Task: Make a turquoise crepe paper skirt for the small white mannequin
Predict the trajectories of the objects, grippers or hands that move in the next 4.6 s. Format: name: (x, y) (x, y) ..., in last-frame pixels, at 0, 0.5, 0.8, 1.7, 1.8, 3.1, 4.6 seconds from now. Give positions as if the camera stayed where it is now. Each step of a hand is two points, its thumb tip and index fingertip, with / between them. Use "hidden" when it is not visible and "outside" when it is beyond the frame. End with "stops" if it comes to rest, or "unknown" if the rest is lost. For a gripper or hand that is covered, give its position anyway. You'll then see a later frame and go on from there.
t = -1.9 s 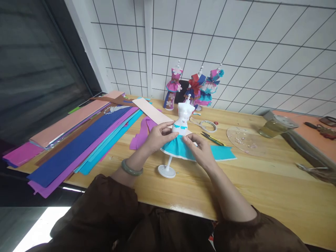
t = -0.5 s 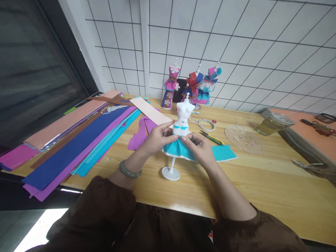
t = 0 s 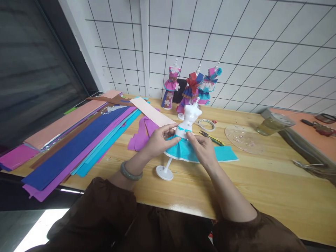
small white mannequin: (184, 130) (182, 127) (181, 128) (182, 127) (182, 127) (181, 128) (175, 127)
turquoise crepe paper skirt strip: (188, 150) (185, 148) (184, 148) (184, 148) stops
left hand: (182, 139)/(180, 125) (181, 137)/(178, 120) (181, 137)/(177, 120) (182, 136)/(178, 118) (182, 137)/(178, 118) (181, 135)/(176, 119) (176, 132)/(172, 120)
right hand: (187, 133)/(199, 148) (183, 138)/(183, 139) (183, 139)/(185, 140) (184, 141)/(181, 138) (185, 140)/(183, 138) (184, 139)/(187, 137) (187, 137)/(182, 135)

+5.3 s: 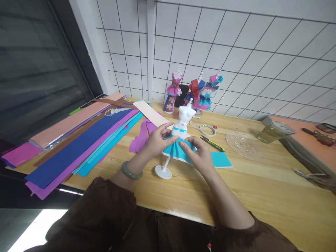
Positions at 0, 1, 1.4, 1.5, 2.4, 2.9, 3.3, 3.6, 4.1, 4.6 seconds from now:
small white mannequin: (180, 131) (179, 131) (181, 131) (181, 131) (182, 131) (181, 132) (171, 129) (172, 129) (170, 128) (177, 131)
turquoise crepe paper skirt strip: (183, 152) (182, 152) (182, 152) (182, 153) (183, 152) (182, 153) (177, 143) (179, 143) (177, 141) (181, 152)
left hand: (179, 138)/(175, 123) (179, 139)/(174, 121) (179, 140)/(175, 121) (179, 140)/(175, 121) (181, 141)/(177, 123) (182, 142)/(178, 130) (176, 134)/(171, 127) (176, 134)/(172, 127) (173, 132)/(167, 120) (177, 139)/(174, 122)
right hand: (181, 143)/(183, 144) (182, 142)/(182, 144) (183, 144)/(180, 145) (183, 145)/(180, 145) (184, 142)/(185, 142) (183, 143)/(185, 143) (179, 153)/(179, 141) (180, 153)/(172, 152) (179, 156)/(169, 149) (185, 143)/(183, 142)

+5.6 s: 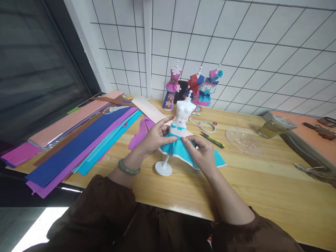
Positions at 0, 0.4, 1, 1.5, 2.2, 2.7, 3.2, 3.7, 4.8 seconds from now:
small white mannequin: (177, 130) (178, 129) (179, 129) (179, 128) (177, 127) (177, 128) (179, 128) (179, 128) (170, 125)
turquoise crepe paper skirt strip: (182, 150) (181, 151) (181, 151) (182, 149) (185, 150) (185, 151) (184, 151) (184, 150) (176, 138)
left hand: (178, 140)/(174, 118) (178, 139)/(176, 119) (180, 142)/(178, 122) (182, 142)/(178, 119) (180, 138)/(177, 120) (181, 140)/(178, 120) (180, 140)/(179, 120) (181, 141)/(180, 121) (176, 131)/(171, 121)
right hand: (183, 140)/(181, 143) (180, 142)/(180, 142) (182, 142)/(182, 142) (184, 141)/(184, 140) (186, 139)/(186, 139) (184, 144)/(181, 142) (183, 142)/(181, 141) (183, 140)/(183, 140) (178, 146)/(175, 139)

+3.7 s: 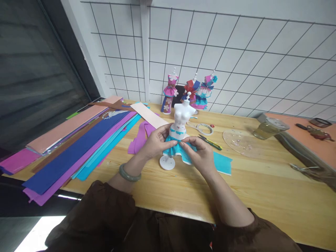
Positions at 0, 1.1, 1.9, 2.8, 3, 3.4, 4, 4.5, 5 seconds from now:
small white mannequin: (177, 132) (169, 128) (167, 129) (166, 129) (166, 129) (164, 126) (170, 132) (175, 135) (177, 135)
turquoise crepe paper skirt strip: (182, 153) (174, 141) (174, 144) (171, 143) (171, 143) (172, 141) (177, 152) (180, 158) (179, 158)
left hand: (179, 144)/(177, 125) (174, 134)/(169, 125) (173, 134)/(172, 128) (171, 133)/(170, 127) (171, 133)/(170, 127) (169, 130)/(169, 125) (172, 138)/(174, 130) (177, 145)/(178, 126) (177, 143)/(178, 126)
right hand: (181, 143)/(181, 143) (177, 149)/(174, 142) (176, 153)/(169, 152) (179, 150)/(173, 146) (178, 153)/(172, 152) (178, 152)/(176, 148) (183, 148)/(181, 141) (178, 146)/(181, 152) (177, 147)/(180, 152)

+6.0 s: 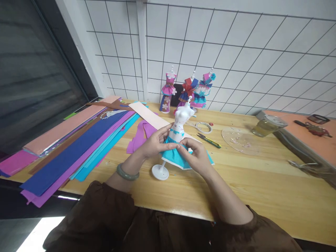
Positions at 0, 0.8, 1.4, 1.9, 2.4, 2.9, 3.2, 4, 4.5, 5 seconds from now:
small white mannequin: (177, 132) (177, 131) (177, 130) (177, 130) (178, 131) (179, 132) (178, 133) (170, 129) (170, 128) (174, 131)
turquoise crepe paper skirt strip: (178, 156) (179, 153) (178, 152) (177, 152) (177, 153) (178, 154) (177, 155) (175, 143) (180, 142) (175, 151)
left hand: (178, 147)/(178, 122) (178, 142)/(175, 125) (177, 141)/(174, 124) (177, 142)/(175, 124) (176, 143)/(175, 125) (177, 144)/(177, 126) (178, 145)/(177, 127) (174, 134)/(170, 125) (172, 132)/(172, 126) (174, 139)/(172, 122)
right hand: (177, 145)/(178, 150) (180, 144)/(179, 146) (181, 143)/(181, 145) (181, 146)/(177, 145) (181, 146)/(179, 145) (180, 145)/(184, 143) (179, 146)/(183, 144) (171, 156)/(170, 145) (169, 156)/(161, 154) (181, 143)/(180, 138)

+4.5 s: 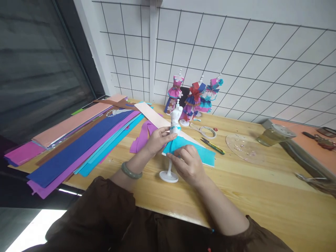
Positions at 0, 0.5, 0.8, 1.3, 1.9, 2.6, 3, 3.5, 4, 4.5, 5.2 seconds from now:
small white mannequin: (175, 130) (179, 134) (181, 135) (182, 135) (181, 135) (182, 135) (182, 135) (182, 135) (180, 135) (179, 134) (174, 131)
turquoise crepe paper skirt strip: (184, 145) (179, 154) (178, 156) (179, 156) (180, 156) (180, 157) (180, 157) (180, 157) (179, 155) (180, 153) (181, 146)
left hand: (178, 135)/(177, 129) (179, 142)/(178, 125) (180, 144)/(181, 127) (182, 149)/(182, 127) (179, 147)/(180, 128) (179, 148)/(180, 127) (179, 149)/(180, 127) (180, 149)/(181, 128) (182, 145)/(180, 129) (182, 144)/(179, 129) (177, 136)/(174, 126)
right hand: (173, 158)/(165, 156) (185, 146)/(185, 142) (181, 147)/(183, 149) (182, 147)/(185, 148) (183, 148)/(183, 148) (183, 150)/(181, 149) (183, 148)/(184, 147) (183, 148)/(185, 147) (182, 149)/(184, 144) (186, 147)/(187, 141) (180, 158)/(171, 157)

